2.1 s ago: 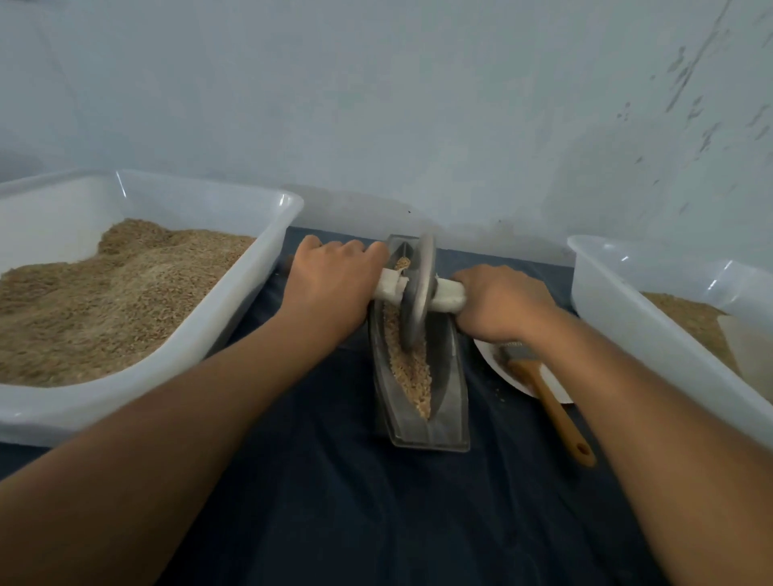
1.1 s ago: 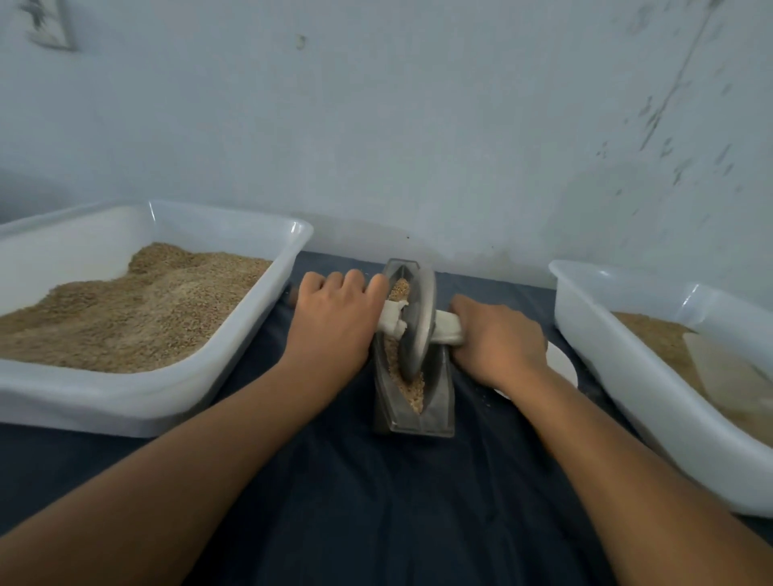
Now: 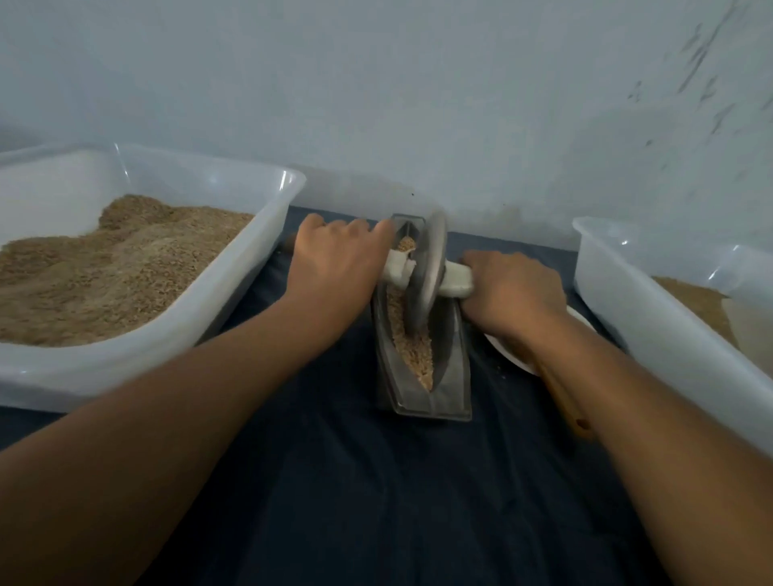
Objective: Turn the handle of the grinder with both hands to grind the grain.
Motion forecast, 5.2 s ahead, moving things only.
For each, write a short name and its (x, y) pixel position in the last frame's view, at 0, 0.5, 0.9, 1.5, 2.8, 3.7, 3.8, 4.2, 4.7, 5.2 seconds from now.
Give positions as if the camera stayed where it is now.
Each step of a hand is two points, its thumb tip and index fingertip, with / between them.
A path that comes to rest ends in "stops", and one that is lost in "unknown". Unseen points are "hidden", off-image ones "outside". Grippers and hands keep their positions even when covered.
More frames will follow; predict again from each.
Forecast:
metal grinding wheel with white-wrapped handles: (428, 273) (423, 263) (425, 279) (435, 296) (425, 265) (432, 294) (432, 293) (428, 280) (426, 260) (424, 258)
left hand: (362, 257)/(373, 241) (362, 247)/(369, 236) (357, 272)/(369, 251) (348, 294)/(376, 257) (361, 248)/(369, 238) (347, 288)/(372, 257) (349, 289)/(372, 257) (364, 277)/(370, 255) (363, 236)/(371, 234) (360, 233)/(368, 231)
right hand: (458, 290)/(464, 285) (451, 280)/(454, 274) (462, 292)/(476, 284) (474, 311)/(487, 299) (454, 284)/(460, 274) (473, 310)/(487, 301) (472, 308)/(485, 300) (457, 294)/(469, 283) (455, 283)/(453, 274) (450, 277)/(456, 272)

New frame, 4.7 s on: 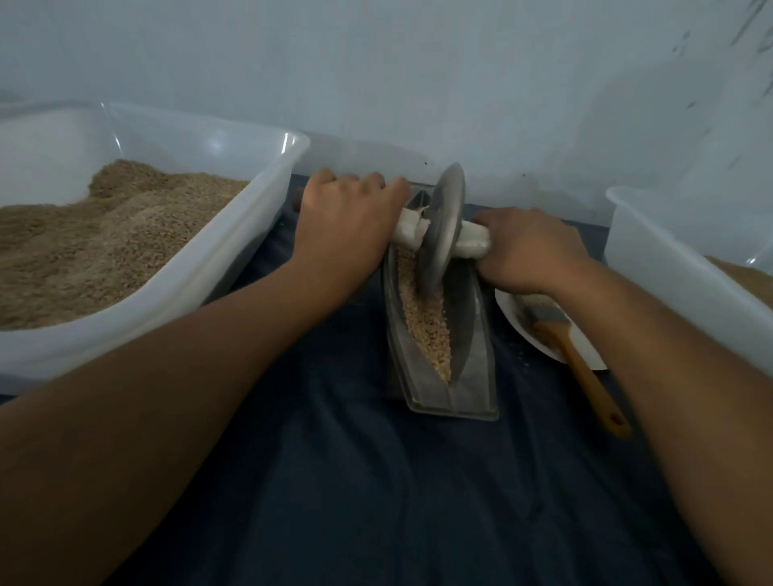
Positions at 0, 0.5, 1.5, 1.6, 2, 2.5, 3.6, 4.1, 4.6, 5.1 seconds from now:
metal grinding wheel with white-wrapped handles: (442, 233) (440, 231) (448, 267) (450, 268) (454, 273) (452, 272) (442, 240) (442, 240) (445, 256) (448, 268)
left hand: (373, 206)/(382, 203) (370, 202)/(378, 200) (360, 257)/(385, 225) (358, 260)/(386, 225) (359, 269)/(386, 229) (360, 273)/(383, 235) (372, 213)/(380, 212) (372, 216)/(383, 208) (370, 246)/(379, 222) (365, 262)/(381, 227)
right hand: (473, 259)/(472, 249) (468, 252)/(475, 247) (491, 288)/(509, 274) (491, 291)/(508, 276) (496, 292)/(513, 278) (491, 291)/(509, 278) (473, 262)/(475, 251) (476, 259)/(480, 251) (482, 267)/(494, 259) (493, 282)/(509, 275)

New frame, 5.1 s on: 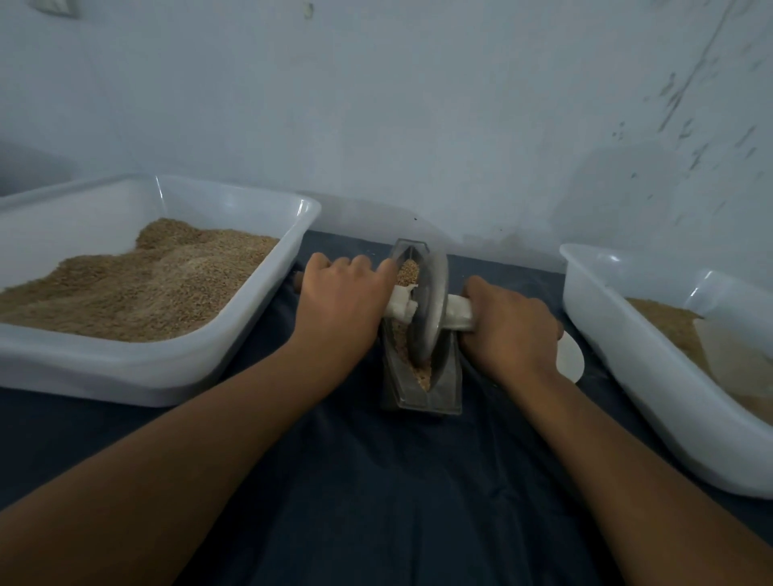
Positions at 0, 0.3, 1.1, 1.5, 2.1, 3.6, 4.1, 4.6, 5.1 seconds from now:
metal grinding wheel with white-wrapped handles: (430, 308) (426, 309) (424, 290) (424, 281) (425, 289) (426, 298) (425, 285) (425, 282) (426, 297)
left hand: (365, 303)/(378, 276) (365, 305)/(372, 284) (369, 273)/(374, 273) (369, 259)/(374, 263) (364, 275)/(373, 268) (369, 284)/(376, 270) (371, 265)/(374, 263) (369, 263)/(375, 260) (369, 290)/(378, 276)
right hand: (466, 319)/(477, 314) (469, 316)/(477, 313) (454, 304)/(455, 296) (454, 300)/(452, 293) (456, 299)/(464, 295) (462, 304)/(470, 303) (454, 303)/(454, 295) (453, 299)/(455, 295) (459, 311)/(468, 301)

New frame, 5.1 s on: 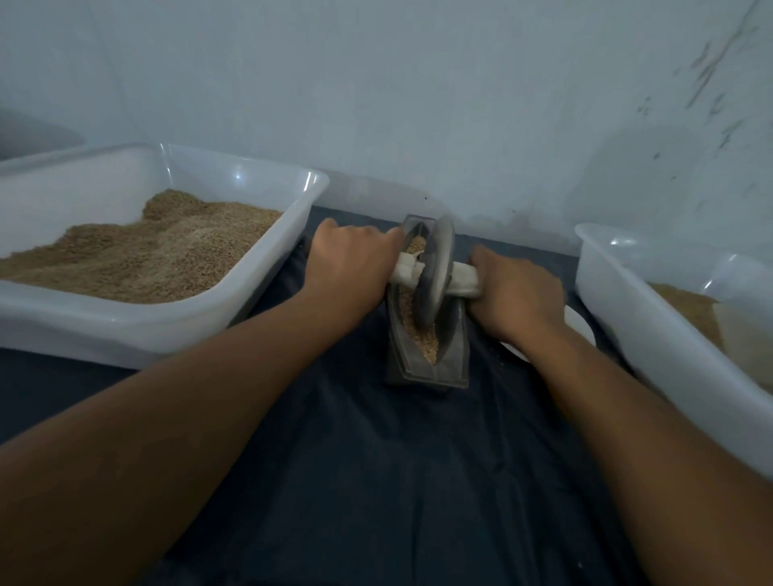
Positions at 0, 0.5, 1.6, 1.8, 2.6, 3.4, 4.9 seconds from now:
left hand: (376, 265)/(386, 250) (371, 272)/(383, 251) (379, 253)/(384, 249) (379, 242)/(382, 244) (379, 238)/(382, 239) (372, 266)/(381, 254) (375, 238)/(382, 243)
right hand: (468, 289)/(478, 278) (474, 298)/(487, 289) (469, 284)/(474, 280) (465, 286)/(466, 279) (463, 276)/(461, 269) (470, 295)/(481, 287) (463, 281)/(466, 272)

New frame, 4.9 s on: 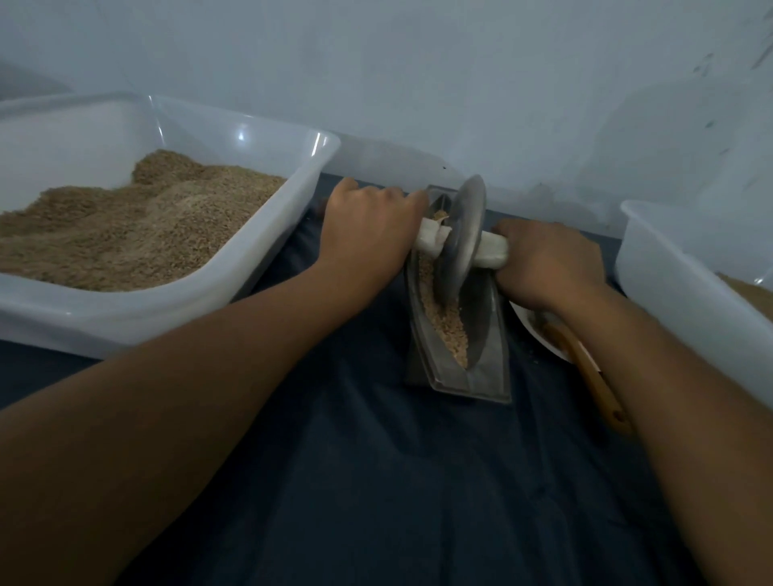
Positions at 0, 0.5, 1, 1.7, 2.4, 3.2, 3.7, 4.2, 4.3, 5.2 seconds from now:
metal grinding wheel with white-wrapped handles: (461, 242) (460, 236) (463, 252) (466, 269) (463, 254) (463, 233) (464, 248) (467, 264) (469, 265) (461, 248)
left hand: (394, 211)/(402, 217) (396, 203)/(401, 209) (394, 229)/(404, 219) (386, 253)/(399, 234) (392, 232)/(405, 228) (397, 199)/(402, 204) (392, 225)/(406, 222) (386, 241)/(403, 229) (383, 246)/(404, 230) (395, 219)/(402, 220)
right hand: (491, 263)/(495, 253) (487, 260)/(486, 249) (501, 263)/(512, 260) (516, 282)/(527, 277) (495, 268)/(510, 263) (493, 267)/(492, 258) (493, 264)/(510, 260) (508, 279)/(522, 279) (510, 281)/(524, 280) (496, 261)/(510, 259)

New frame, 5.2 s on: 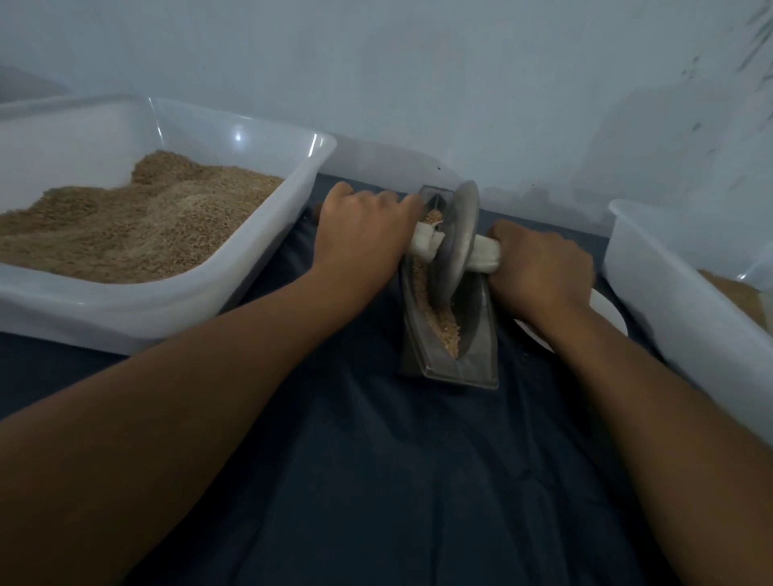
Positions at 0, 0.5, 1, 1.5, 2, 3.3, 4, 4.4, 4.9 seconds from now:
metal grinding wheel with white-wrapped handles: (454, 245) (455, 234) (453, 241) (458, 258) (460, 265) (455, 234) (454, 245) (460, 259) (462, 265)
left hand: (389, 217)/(397, 218) (393, 199)/(396, 205) (387, 209)/(398, 212) (379, 237)/(396, 228) (383, 239)/(398, 228) (392, 203)/(395, 206) (389, 219)/(400, 213) (381, 238)/(401, 220) (380, 242)/(401, 232)
right hand: (487, 258)/(501, 256) (478, 254)/(480, 246) (482, 254)/(495, 250) (494, 272)/(510, 267) (501, 285)/(513, 277) (476, 254)/(484, 245) (486, 259)/(499, 255) (498, 278)/(512, 269) (500, 283)/(514, 277)

